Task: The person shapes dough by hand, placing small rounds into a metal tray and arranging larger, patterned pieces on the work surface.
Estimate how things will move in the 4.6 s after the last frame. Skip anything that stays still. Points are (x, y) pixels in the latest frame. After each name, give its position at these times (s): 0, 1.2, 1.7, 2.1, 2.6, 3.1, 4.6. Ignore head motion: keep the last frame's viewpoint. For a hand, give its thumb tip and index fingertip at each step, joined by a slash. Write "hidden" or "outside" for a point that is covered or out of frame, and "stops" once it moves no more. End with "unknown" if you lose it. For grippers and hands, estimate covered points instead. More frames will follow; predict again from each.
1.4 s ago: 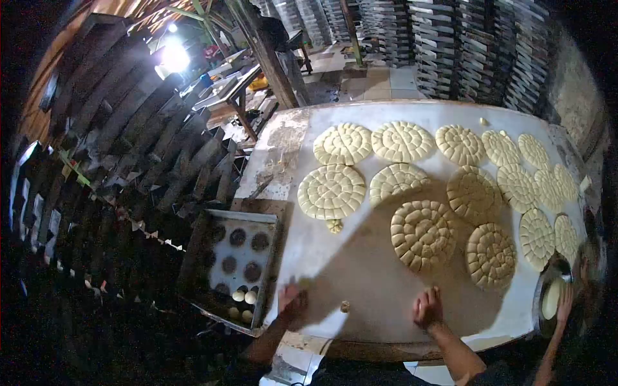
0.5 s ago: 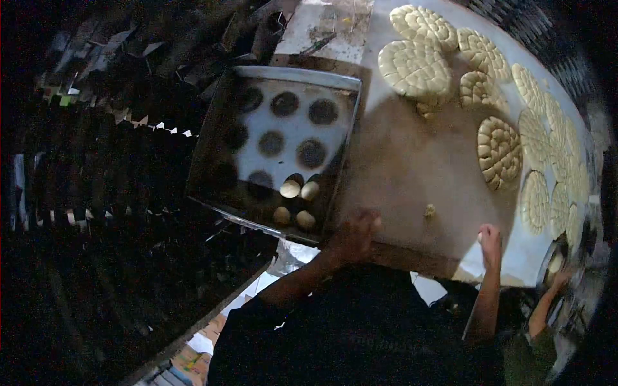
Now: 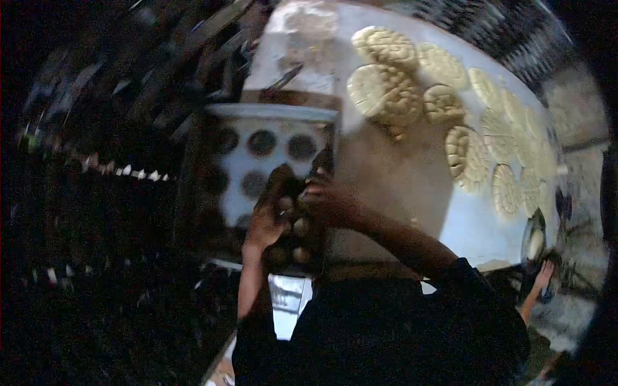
half round of scored dough: (443, 102) (456, 118) (419, 168) stops
small dough ball: hidden hidden hidden hidden (358, 247) (356, 240) (370, 254)
small dough ball: hidden hidden hidden hidden (426, 264) (463, 236) (462, 234)
left hand: (284, 212)/(276, 189) (463, 120)/(458, 115) (396, 179)/(380, 179) (416, 185)/(395, 181) (371, 250)/(359, 237) (369, 239)/(362, 230) (393, 251)/(390, 241)
right hand: (317, 210)/(308, 199) (485, 125)/(484, 120) (470, 186)/(472, 185) (443, 230)/(446, 232) (424, 265)/(421, 261) (468, 241)/(468, 237) (458, 233)/(459, 232)

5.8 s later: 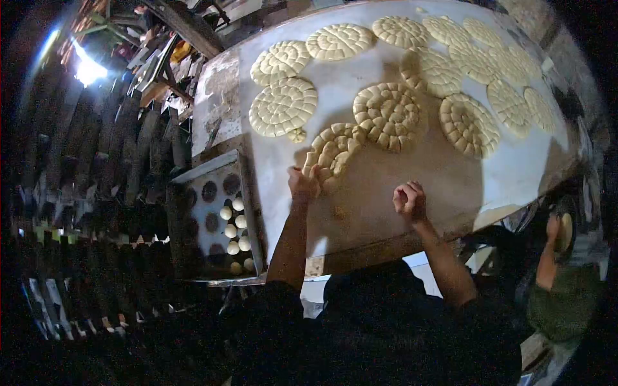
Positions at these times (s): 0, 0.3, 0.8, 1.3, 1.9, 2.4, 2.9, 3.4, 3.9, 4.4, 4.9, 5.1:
small dough ball: hidden hidden (286, 276) (333, 217) (304, 213) (309, 222) (303, 233) (223, 197) stops
small dough ball: hidden hidden hidden (360, 214) (404, 202) (409, 199) (414, 193) (236, 188) stops
small dough ball: hidden hidden hidden hidden hidden hidden hidden hidden hidden (299, 203) (305, 241) (292, 248)
small dough ball: hidden hidden hidden hidden hidden hidden hidden hidden hidden hidden (347, 231) (417, 211)
left hand: (315, 168)/(298, 170) (292, 221)/(277, 220) (287, 275)/(288, 266) (334, 218)/(325, 217) (308, 206)/(308, 205) (313, 212)/(311, 208) (310, 226)/(310, 217) (226, 196)/(220, 189) (322, 179)/(312, 177) (303, 203)/(292, 205) (301, 240)/(301, 233) (302, 245)/(296, 238)
right hand: (396, 193)/(400, 194) (395, 199)/(399, 200) (321, 244)/(326, 239) (362, 203)/(358, 202) (399, 195)/(400, 187) (404, 189)/(407, 185) (405, 183)/(409, 179) (233, 197)/(226, 188) (385, 189)/(389, 193) (406, 198)/(410, 199) (339, 234)/(343, 225) (408, 213)/(411, 211)

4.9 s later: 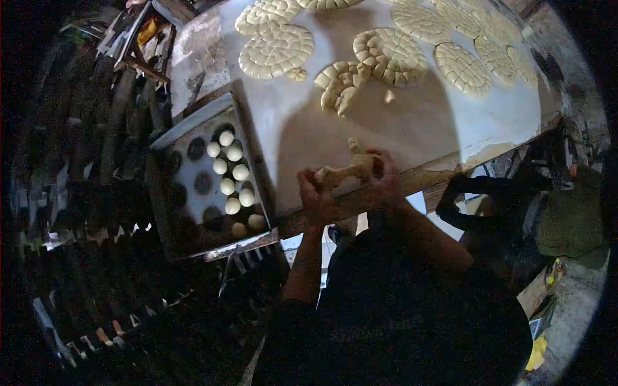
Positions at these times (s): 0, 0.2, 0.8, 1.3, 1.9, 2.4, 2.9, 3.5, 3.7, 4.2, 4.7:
small dough ball: (325, 177) (304, 194) (288, 170) (280, 154) (209, 125) (212, 129) stops
small dough ball: (364, 166) (429, 144) (435, 131) (430, 106) (320, 105) (222, 120) stops
small dough ball: hidden hidden hidden hidden hidden hidden hidden (322, 185) (315, 187) (309, 150) (294, 155)
small dough ball: hidden hidden hidden hidden hidden hidden hidden hidden (345, 181) (413, 125) (398, 128)
left hand: (322, 175)/(318, 170) (315, 187)/(307, 182) (314, 155)/(307, 151) (296, 148)/(292, 141) (216, 124)/(210, 120) (263, 134)/(257, 129) (349, 86)/(346, 96) (320, 181)/(323, 175) (317, 186)/(313, 177) (325, 145)/(318, 146) (308, 156)/(305, 151)
right hand: (365, 162)/(365, 155) (426, 141)/(426, 141) (428, 114)/(430, 111) (425, 90)/(427, 88) (297, 113)/(302, 104) (300, 104)/(305, 104) (420, 117)/(423, 121) (335, 178)/(331, 171) (348, 180)/(346, 171) (414, 125)/(415, 115) (405, 120)/(406, 111)

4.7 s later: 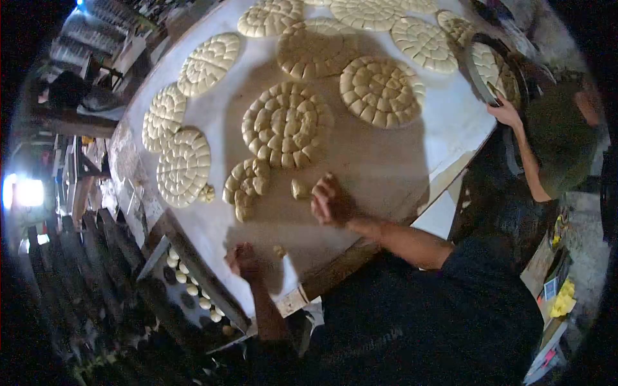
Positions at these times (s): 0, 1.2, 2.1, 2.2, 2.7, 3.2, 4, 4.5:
small dough ball: (242, 259) (218, 334) stops
small dough ball: (323, 201) hidden (207, 319) stops
small dough ball: hidden hidden hidden (245, 206) (247, 243) (260, 294) (255, 287) (239, 282)
small dough ball: hidden hidden hidden hidden hidden (295, 267) (359, 213) (345, 188)
left hand: (254, 255)/(250, 250) (218, 335)/(212, 329) (241, 227)/(236, 227) (242, 207)/(236, 213) (246, 247)/(236, 247) (261, 301)/(257, 291) (262, 273)/(255, 269) (251, 272)/(246, 269)
right hand: (320, 208)/(318, 196) (195, 326)/(188, 321) (329, 214)/(333, 213) (327, 211)/(332, 210) (322, 213)/(327, 212) (299, 258)/(304, 248) (347, 215)/(347, 206) (334, 186)/(337, 183)

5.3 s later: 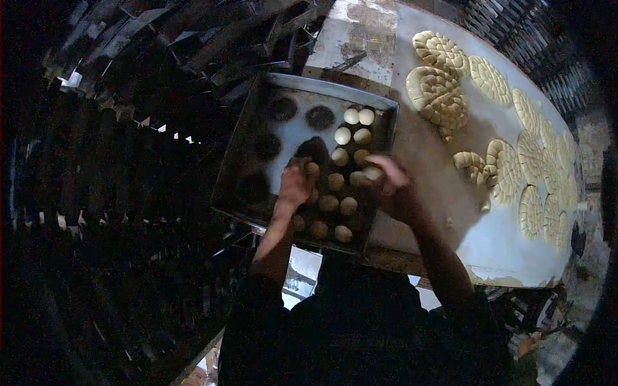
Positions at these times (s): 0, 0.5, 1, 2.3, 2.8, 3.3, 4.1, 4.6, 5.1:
left hand: (316, 174)/(308, 153) (423, 187)/(412, 170) (480, 183)/(469, 173) (445, 211)/(440, 207) (426, 204)/(423, 200) (436, 206)/(440, 198) (341, 145)/(320, 119) (473, 175)/(472, 150) (423, 217)/(413, 207)
right hand: (369, 184)/(372, 164) (454, 213)/(456, 213) (494, 237)/(493, 238) (488, 235)/(490, 234) (490, 233)/(492, 231) (493, 223)/(494, 223) (369, 132)/(370, 121) (494, 237)/(494, 239) (490, 243)/(488, 241)

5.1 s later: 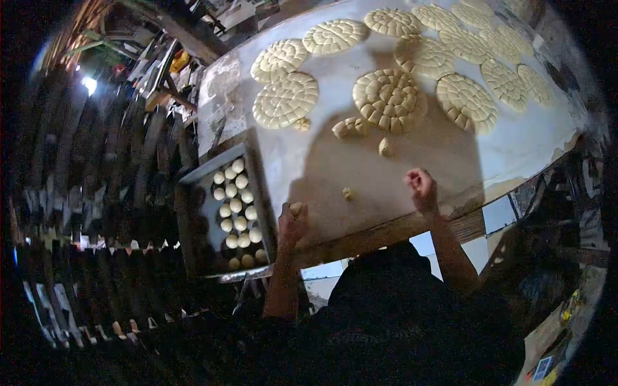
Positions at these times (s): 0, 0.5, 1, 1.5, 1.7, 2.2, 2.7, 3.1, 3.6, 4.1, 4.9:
half round of scored dough: (351, 127) (351, 127) (351, 127) (351, 127) (351, 127) (351, 127) (351, 127) (351, 127) (356, 151) (263, 237) (289, 219)
small dough ball: (295, 209) (307, 228) (321, 188) (319, 194) (301, 229) (297, 237) (218, 262) stops
small dough ball: hidden (370, 214) (409, 166) (412, 162) (438, 155) (437, 165) (214, 246) (221, 245) stops
left hand: (307, 207)/(297, 205) (304, 226)/(302, 226) (336, 185)/(326, 182) (325, 189)/(323, 184) (309, 218)/(306, 208) (303, 231)/(298, 220) (222, 263)/(216, 260) (268, 194)/(248, 180) (367, 156)/(356, 151) (278, 244)/(269, 234) (310, 210)/(303, 207)
right hand: (403, 178)/(405, 177) (365, 212)/(371, 200) (403, 163)/(407, 157) (408, 153)/(410, 150) (428, 147)/(429, 145) (423, 162)/(425, 161) (216, 253)/(209, 247) (342, 202)/(342, 199) (382, 172)/(381, 166) (348, 135)/(356, 125) (424, 172)/(429, 168)

